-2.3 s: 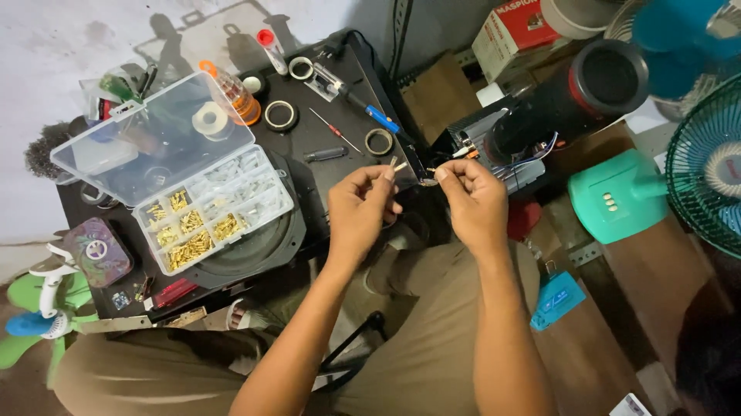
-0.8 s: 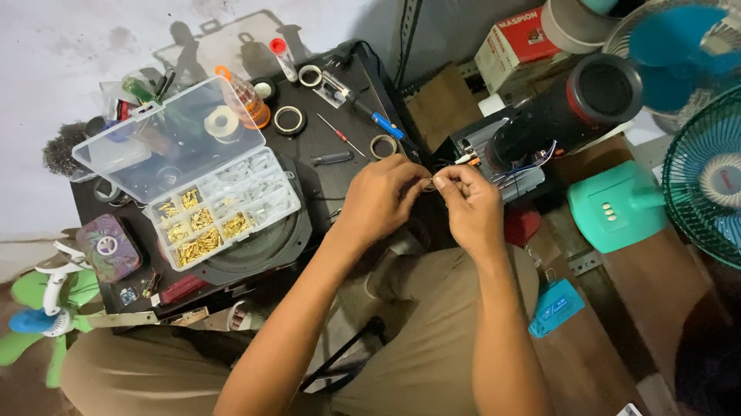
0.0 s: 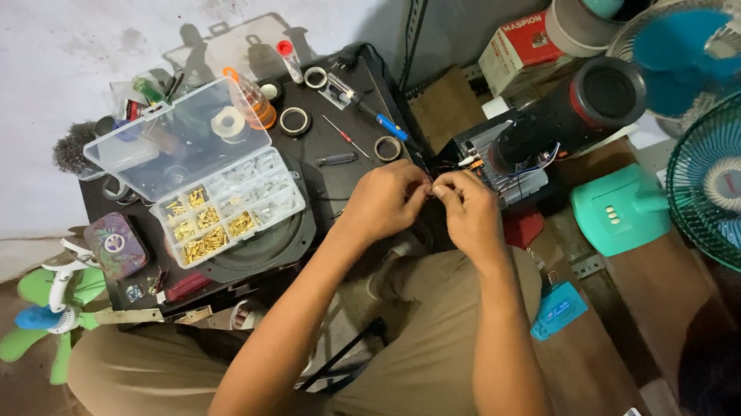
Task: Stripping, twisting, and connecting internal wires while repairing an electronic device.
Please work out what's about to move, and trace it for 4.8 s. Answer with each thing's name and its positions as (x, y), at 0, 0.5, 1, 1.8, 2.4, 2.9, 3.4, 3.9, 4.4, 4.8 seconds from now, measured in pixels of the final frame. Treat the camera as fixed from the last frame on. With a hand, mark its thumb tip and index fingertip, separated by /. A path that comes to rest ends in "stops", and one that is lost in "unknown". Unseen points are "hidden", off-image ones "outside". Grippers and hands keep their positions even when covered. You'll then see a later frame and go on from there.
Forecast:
thin audio cable with red plug and brass terminals: (432, 188) (437, 184) (435, 182) (435, 186) (436, 189) (434, 188) (428, 181) (429, 173) (426, 177) (434, 167)
left hand: (423, 194)/(421, 189) (425, 184)/(430, 183) (424, 186)/(432, 184) (425, 189)/(427, 189) (430, 193)/(427, 195) (419, 190)/(427, 191) (415, 186)/(422, 185) (376, 166)/(382, 158) (385, 176)/(381, 174) (391, 164)/(388, 160)
right hand: (437, 188)/(435, 189) (446, 182)/(442, 181) (439, 190)/(434, 169) (441, 185)/(436, 183) (442, 189)/(441, 188) (444, 222)/(440, 222) (434, 188)/(431, 180) (436, 172)/(430, 167) (431, 178)/(429, 175) (441, 165)/(436, 161)

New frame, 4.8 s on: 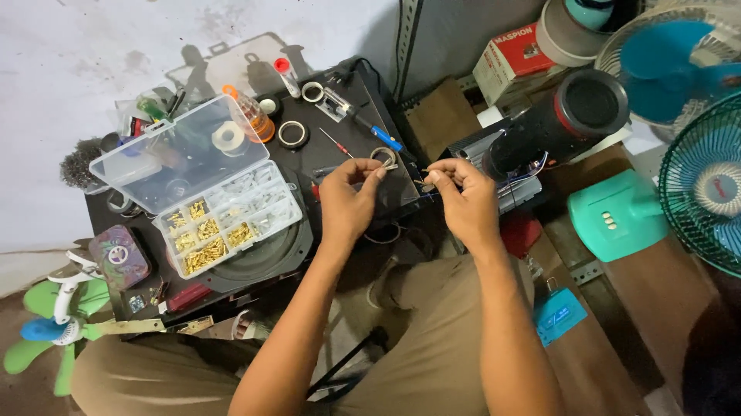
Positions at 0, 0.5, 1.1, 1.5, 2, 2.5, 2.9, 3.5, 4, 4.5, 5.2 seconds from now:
thin audio cable with red plug and brass terminals: (425, 177) (425, 178) (420, 183) (418, 184) (419, 187) stops
small clear terminal sleeve: (390, 168) (399, 169) (409, 176) (410, 178) (412, 180) stops
left hand: (384, 175)/(381, 171) (386, 178)/(387, 164) (402, 182)/(404, 178) (401, 184)/(405, 181) (401, 185)/(405, 181) (399, 190)/(403, 188) (398, 183)/(405, 182) (402, 188)/(400, 192) (406, 190)/(407, 194) (403, 185)/(405, 187) (404, 192)/(408, 188)
right hand: (432, 175)/(427, 171) (432, 173)/(427, 170) (426, 179)/(422, 176) (425, 183)/(422, 179) (426, 181)/(422, 178) (422, 189)/(419, 187) (425, 187)/(420, 186) (424, 190)/(419, 188) (429, 188)/(423, 187) (424, 187)/(418, 183) (432, 185)/(423, 184)

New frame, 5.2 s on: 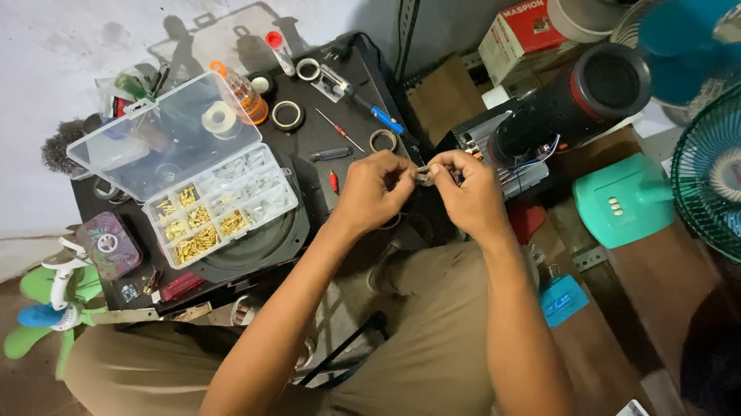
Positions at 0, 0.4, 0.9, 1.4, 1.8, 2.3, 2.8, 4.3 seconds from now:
thin audio cable with red plug and brass terminals: (426, 177) (427, 176) (425, 178) (426, 179) (428, 177) (434, 165) stops
left hand: (409, 178)/(413, 174) (408, 178)/(412, 176) (409, 177)/(410, 180) (408, 178)/(409, 183) (410, 176)/(409, 182) (405, 160)/(413, 164) stops

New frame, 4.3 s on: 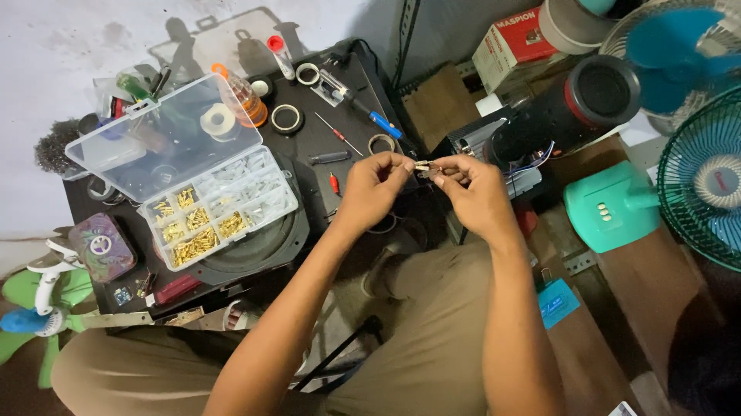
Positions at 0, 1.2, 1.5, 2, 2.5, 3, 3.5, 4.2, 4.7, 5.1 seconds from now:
left hand: (406, 167)/(413, 169) (410, 163)/(414, 165) (417, 172)/(419, 173) (418, 162)/(420, 167) (419, 161)/(421, 164) (417, 162)/(420, 168) (418, 161)/(420, 169) (418, 168)/(422, 170) stops

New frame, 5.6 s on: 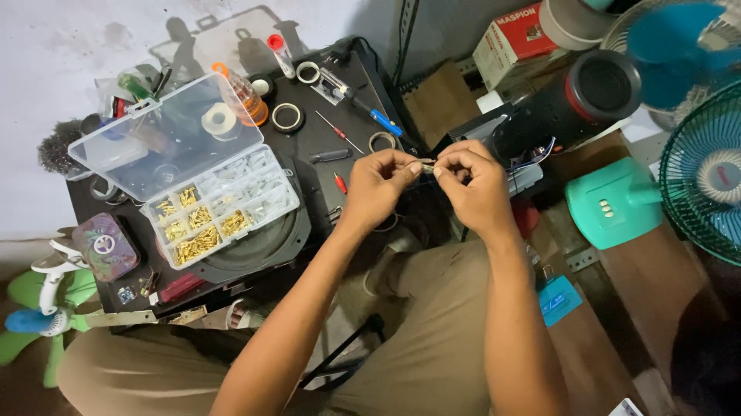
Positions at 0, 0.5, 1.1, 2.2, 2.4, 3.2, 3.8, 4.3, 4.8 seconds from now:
thin audio cable with red plug and brass terminals: (433, 166) (431, 166) (434, 166) (431, 177) (445, 179) (451, 189) (466, 169) (449, 187) (448, 198)
left hand: (415, 169)/(417, 167) (412, 169)/(417, 166) (417, 168)/(421, 165) (421, 179)/(427, 171) (417, 178)/(420, 168) (451, 211)/(465, 205) (465, 171)/(460, 162) (452, 149)/(449, 149) (445, 152)/(445, 153)
right hand: (439, 173)/(437, 169) (439, 172)/(436, 168) (443, 171)/(437, 170) (432, 178)/(428, 164) (448, 180)/(444, 168) (459, 184)/(444, 179) (462, 179)/(452, 186) (549, 189)/(542, 182) (545, 168)/(551, 150)

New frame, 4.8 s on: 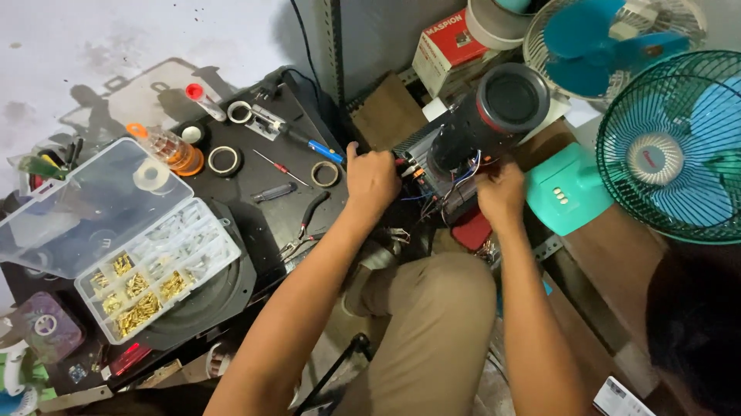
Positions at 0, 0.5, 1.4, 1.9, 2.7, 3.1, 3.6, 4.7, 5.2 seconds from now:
thin audio cable with red plug and brass terminals: (391, 220) (392, 219) (390, 220) (383, 224) (383, 235) (386, 232) (390, 231) (381, 221) (384, 223)
left hand: (383, 173)/(384, 174) (388, 174)/(387, 176) (395, 166)/(394, 168) (391, 155)/(392, 146) (370, 237)/(374, 236) (372, 241)/(373, 236) (371, 242)/(375, 234) (378, 275)/(384, 270) (408, 244)/(404, 218)
right hand: (481, 176)/(484, 158) (469, 178)/(472, 161) (454, 184)/(462, 164) (457, 187)/(474, 162) (385, 252)/(384, 238) (388, 236)/(386, 229) (387, 232)/(387, 223) (494, 201)/(483, 204) (486, 194)/(476, 198)

